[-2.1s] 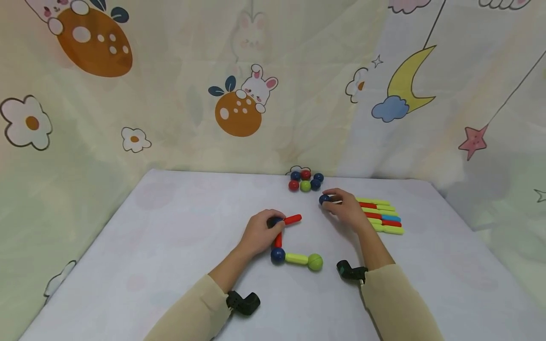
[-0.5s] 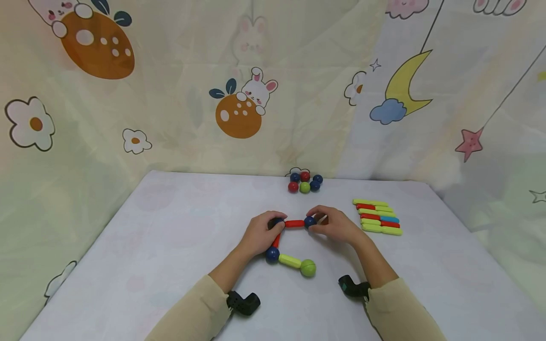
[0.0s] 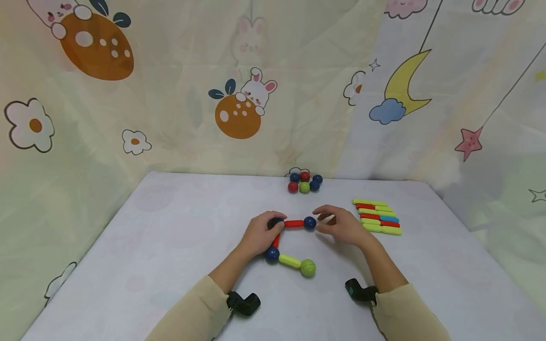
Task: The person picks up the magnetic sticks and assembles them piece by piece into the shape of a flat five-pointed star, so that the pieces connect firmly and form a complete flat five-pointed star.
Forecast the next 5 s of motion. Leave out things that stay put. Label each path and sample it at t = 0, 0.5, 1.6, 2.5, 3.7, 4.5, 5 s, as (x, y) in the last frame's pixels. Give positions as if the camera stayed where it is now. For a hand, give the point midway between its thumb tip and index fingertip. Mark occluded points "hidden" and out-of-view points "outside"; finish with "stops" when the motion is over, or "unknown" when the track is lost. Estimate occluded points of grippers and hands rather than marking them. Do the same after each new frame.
magnetic stick and ball assembly: (276, 242) (275, 241) (275, 242) (275, 242) (275, 245) (274, 260) (269, 262)
dark blue magnetic ball: (310, 224) (307, 221) (306, 221) (307, 222) (306, 222) (290, 224) (282, 224)
yellow-green magnetic stick: (372, 227) hidden (371, 229) (356, 217) (319, 225) (305, 224) (296, 223)
right hand: (317, 222) (347, 217) (374, 232) (357, 219) (321, 229) (309, 225) (302, 223)

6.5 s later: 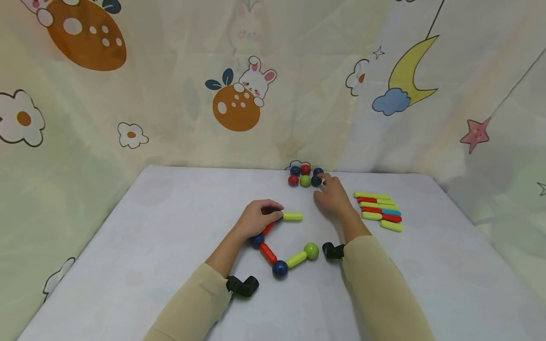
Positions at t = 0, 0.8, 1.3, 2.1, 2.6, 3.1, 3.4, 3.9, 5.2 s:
dark blue magnetic ball: (316, 181) (320, 196) (315, 212) (308, 215) stops
yellow-green magnetic stick: (392, 225) (392, 225) (392, 225) (392, 225) (392, 225) (392, 225) (390, 225) (389, 225) (339, 226)
right hand: (320, 185) (320, 195) (315, 212) (309, 214) (317, 210) (342, 201) (365, 208) (389, 224) (340, 223)

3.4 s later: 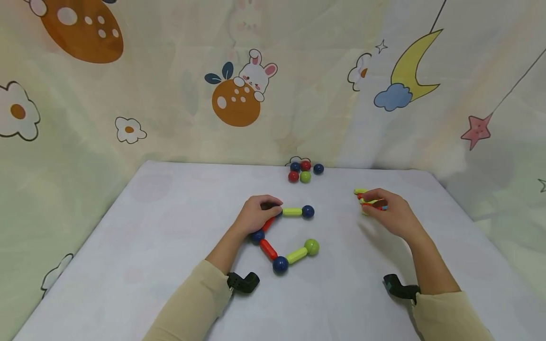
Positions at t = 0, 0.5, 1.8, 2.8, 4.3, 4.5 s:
magnetic stick and ball assembly: (268, 250) (268, 249) (268, 250) (268, 250) (300, 256) (307, 253)
dark blue magnetic ball: (278, 211) (278, 211) (278, 212) (278, 212) (272, 224) (275, 224)
dark blue magnetic ball: (308, 211) (308, 211) (307, 211) (307, 212) (294, 204) (292, 202)
yellow-green magnetic stick: (392, 222) (390, 221) (341, 222) (318, 225) (308, 208) (306, 205)
right hand: (366, 204) (390, 221) (341, 220) (321, 217) (321, 228) (323, 221)

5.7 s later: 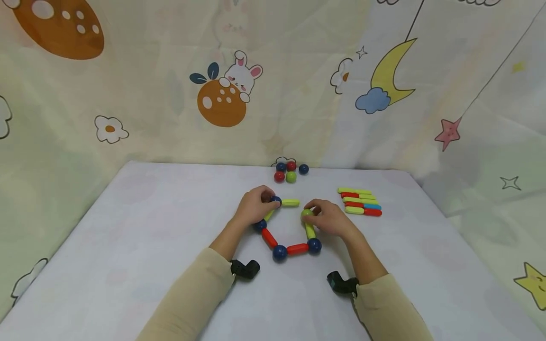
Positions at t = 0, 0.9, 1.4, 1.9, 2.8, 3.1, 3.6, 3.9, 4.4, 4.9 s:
magnetic stick and ball assembly: (297, 249) (300, 243) (297, 241) (297, 238) stops
right hand: (305, 215) (307, 206) (306, 206) (305, 204) (308, 203) (318, 199) (356, 204) (358, 211) (354, 214) (350, 208)

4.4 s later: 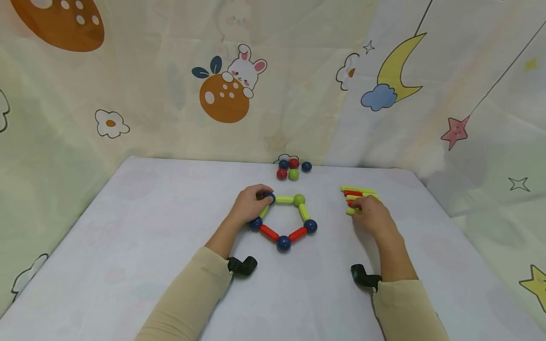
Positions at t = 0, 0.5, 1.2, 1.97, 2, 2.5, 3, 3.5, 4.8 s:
yellow-green magnetic stick: (352, 211) (352, 205) (321, 201) (315, 203) stops
red magnetic stick: (375, 213) (375, 213) (375, 213) (375, 213) (375, 213) (375, 213) (375, 215) (375, 216) (343, 213)
right hand: (357, 214) (354, 207) (320, 203) (312, 205) (312, 204) (317, 206) (360, 202) (379, 220) (348, 214)

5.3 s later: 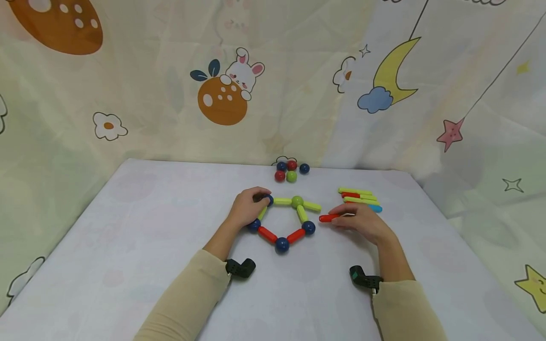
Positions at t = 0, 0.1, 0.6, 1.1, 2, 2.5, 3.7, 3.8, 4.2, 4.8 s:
red magnetic stick: (329, 218) (327, 220) (323, 221) (321, 219) (319, 219) (320, 219) hidden hidden (316, 221) (320, 218)
right hand: (333, 219) (331, 220) (328, 218) (327, 214) (321, 187) (303, 169) (293, 177) (293, 179) (295, 173) (299, 171)

